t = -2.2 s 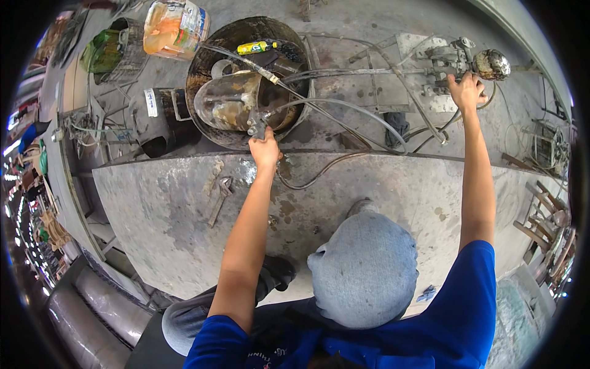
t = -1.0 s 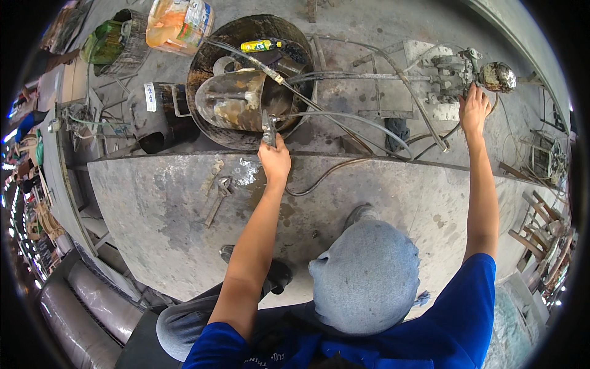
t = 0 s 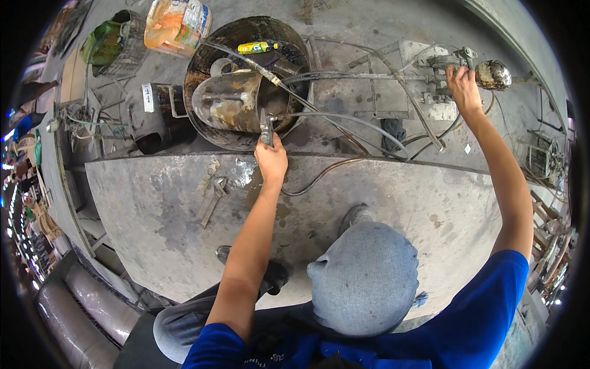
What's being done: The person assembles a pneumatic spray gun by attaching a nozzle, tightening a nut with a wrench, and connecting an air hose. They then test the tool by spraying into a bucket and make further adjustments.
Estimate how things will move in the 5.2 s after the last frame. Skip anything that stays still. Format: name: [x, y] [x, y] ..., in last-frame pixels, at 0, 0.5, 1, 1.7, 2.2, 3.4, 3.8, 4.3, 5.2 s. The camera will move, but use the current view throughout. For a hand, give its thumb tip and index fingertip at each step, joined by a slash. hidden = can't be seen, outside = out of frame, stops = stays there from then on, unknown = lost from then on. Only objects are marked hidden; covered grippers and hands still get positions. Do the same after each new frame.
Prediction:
metal spray gun: [267, 128] [267, 128] [267, 127] [268, 127] [267, 129] [292, 115] [348, 117] [342, 115] [348, 129]
left hand: [275, 134]/[275, 141] [274, 134]/[273, 140] [275, 133]/[274, 138] [276, 133]/[275, 139] [275, 136]/[274, 141] [281, 147]/[284, 116] [300, 235]/[304, 223] [302, 239]/[311, 231] [300, 182]/[295, 171]
right hand: [458, 79]/[453, 63] [455, 79]/[457, 72] [454, 75]/[458, 72] [457, 89]/[460, 87] [456, 79]/[457, 72] [277, 146]/[296, 104] [324, 124]/[345, 95] [347, 124]/[326, 128] [371, 129]/[332, 156]

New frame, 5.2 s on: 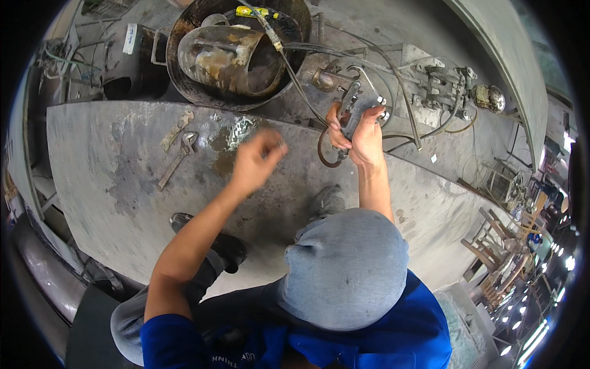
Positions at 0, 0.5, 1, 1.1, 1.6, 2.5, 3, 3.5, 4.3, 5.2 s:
metal spray gun: [358, 101] [356, 104] [357, 107] [356, 106] [350, 98] [344, 102] [351, 102] [349, 105] [352, 114] [348, 109]
small metal nozzle: hidden [285, 83] [301, 89] [300, 87] [266, 81] [284, 86] [298, 90] [292, 93] hidden hidden
left hand: [281, 149]/[278, 137] [283, 84]/[281, 72] [296, 93]/[290, 81] [299, 93]/[292, 82] [261, 82]/[257, 74] [283, 83]/[284, 80] [290, 89]/[289, 77] [288, 91]/[287, 77] [293, 110]/[291, 100] [290, 92]/[287, 90]
right hand: [384, 106]/[330, 125] [395, 114]/[340, 140] [398, 118]/[340, 141] [397, 118]/[336, 138] [385, 103]/[337, 136] [383, 107]/[324, 134] [384, 106]/[329, 138] [378, 109]/[327, 139] [371, 105]/[327, 128] [366, 104]/[326, 128]

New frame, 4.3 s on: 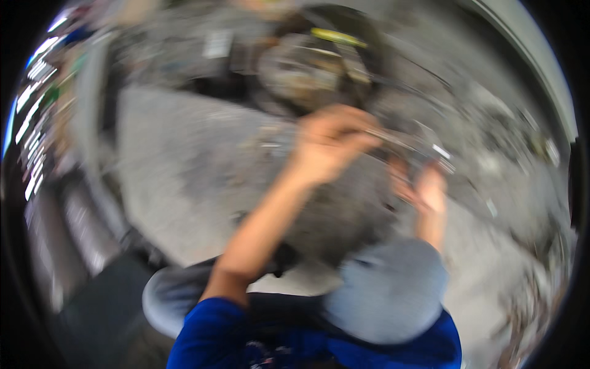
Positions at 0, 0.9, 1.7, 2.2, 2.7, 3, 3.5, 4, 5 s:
metal spray gun: [422, 154] [419, 149] [387, 123] [388, 130] [415, 152] [423, 152] [421, 155] [417, 155] [414, 149]
short paint-stained flat wrench: [263, 137] [263, 137] [263, 137] [263, 137] [263, 137] [263, 137] [263, 137] [263, 137] [214, 107]
adjustable wrench: [260, 164] [260, 164] [260, 164] [260, 164] [260, 164] [260, 164] [260, 164] [260, 164] [290, 138]
left hand: [373, 143]/[372, 134] [372, 127]/[370, 124] [312, 95]/[316, 92] [317, 95]/[317, 89] [374, 125]/[372, 124] [383, 123]/[380, 125] [378, 128]/[369, 138] [379, 130]/[373, 132] [220, 114]/[228, 113]
right hand: [440, 148]/[399, 164] [435, 147]/[398, 164] [387, 137]/[367, 146] [389, 141]/[373, 149] [441, 165]/[394, 177] [453, 168]/[404, 178] [455, 172]/[402, 183] [447, 167]/[396, 182] [443, 171]/[386, 172]

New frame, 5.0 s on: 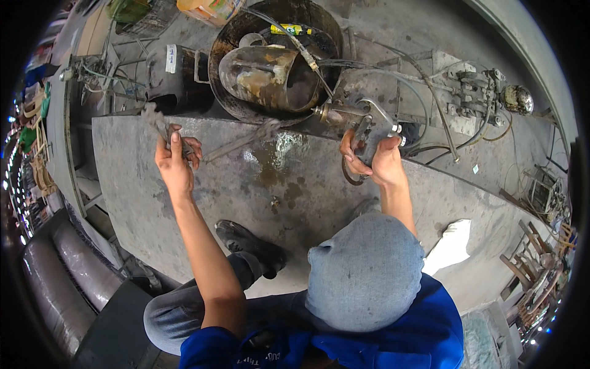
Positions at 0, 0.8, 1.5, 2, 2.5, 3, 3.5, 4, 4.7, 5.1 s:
metal spray gun: [369, 125] [383, 125] [387, 146] [324, 168] [442, 103] [413, 86] [215, 126] [268, 120] [282, 130] [301, 125]
small metal nozzle: [316, 111] [329, 105] [355, 107] [389, 74] [419, 46] hidden hidden hidden hidden hidden
short paint-stained flat wrench: [163, 127] [328, 96] [346, 107] hidden hidden hidden hidden [217, 177] stops
adjustable wrench: [242, 141] hidden hidden hidden [181, 193] stops
left hand: [174, 132]/[182, 129] [314, 126]/[311, 108] [323, 135]/[326, 113] [269, 103]/[266, 94] [77, 186]/[82, 179] [255, 152]/[237, 116] [219, 117]/[237, 121] [279, 119]/[278, 139] [293, 130]/[303, 157] [322, 136]/[299, 125]
right hand: [404, 141]/[346, 154] [399, 157]/[351, 118] [383, 186]/[380, 117] [320, 196]/[313, 143] [463, 126]/[408, 81] [396, 111]/[407, 57] [477, 94]/[487, 100] [479, 97]/[493, 106] [483, 114]/[495, 109] [477, 101]/[485, 96]

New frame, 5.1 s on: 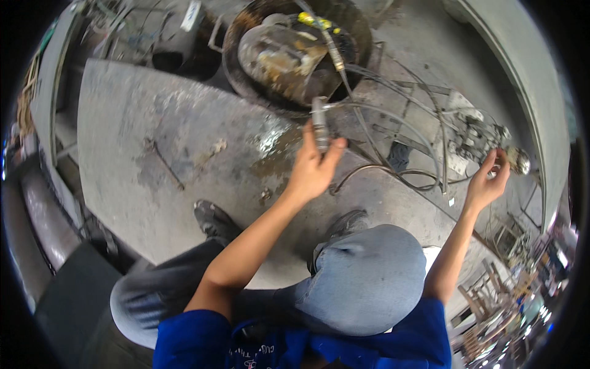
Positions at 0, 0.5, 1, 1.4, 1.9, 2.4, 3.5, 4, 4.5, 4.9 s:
metal spray gun: [320, 125] [433, 149] [434, 129] [411, 31] hidden hidden hidden hidden outside hidden
small metal nozzle: hidden [427, 104] [410, 76] outside hidden hidden hidden hidden outside outside
left hand: [342, 142]/[315, 123] [371, 167]/[367, 150] [376, 171]/[379, 170] [371, 134]/[388, 140] unknown
right hand: [484, 152]/[492, 149] [442, 172]/[413, 114] [473, 161]/[387, 114] [465, 36]/[366, 24] unknown

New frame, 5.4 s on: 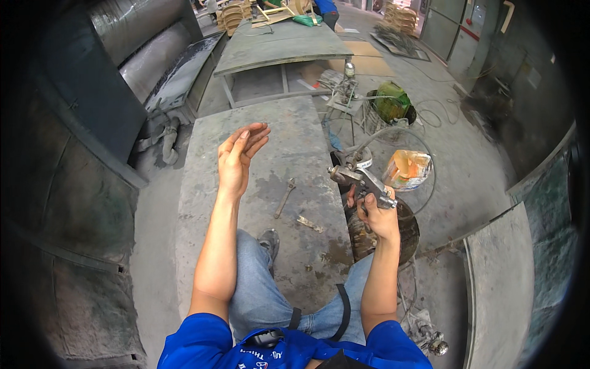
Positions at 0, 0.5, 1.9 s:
metal spray gun: [363, 182] [359, 183] [361, 216]
small metal nozzle: [331, 171] [326, 171] [326, 208]
left hand: [243, 132]/[259, 125] [269, 143]/[281, 134] [246, 134]/[262, 137]
right hand: [367, 195]/[352, 193] [361, 196]/[347, 193] [376, 234]/[349, 223]

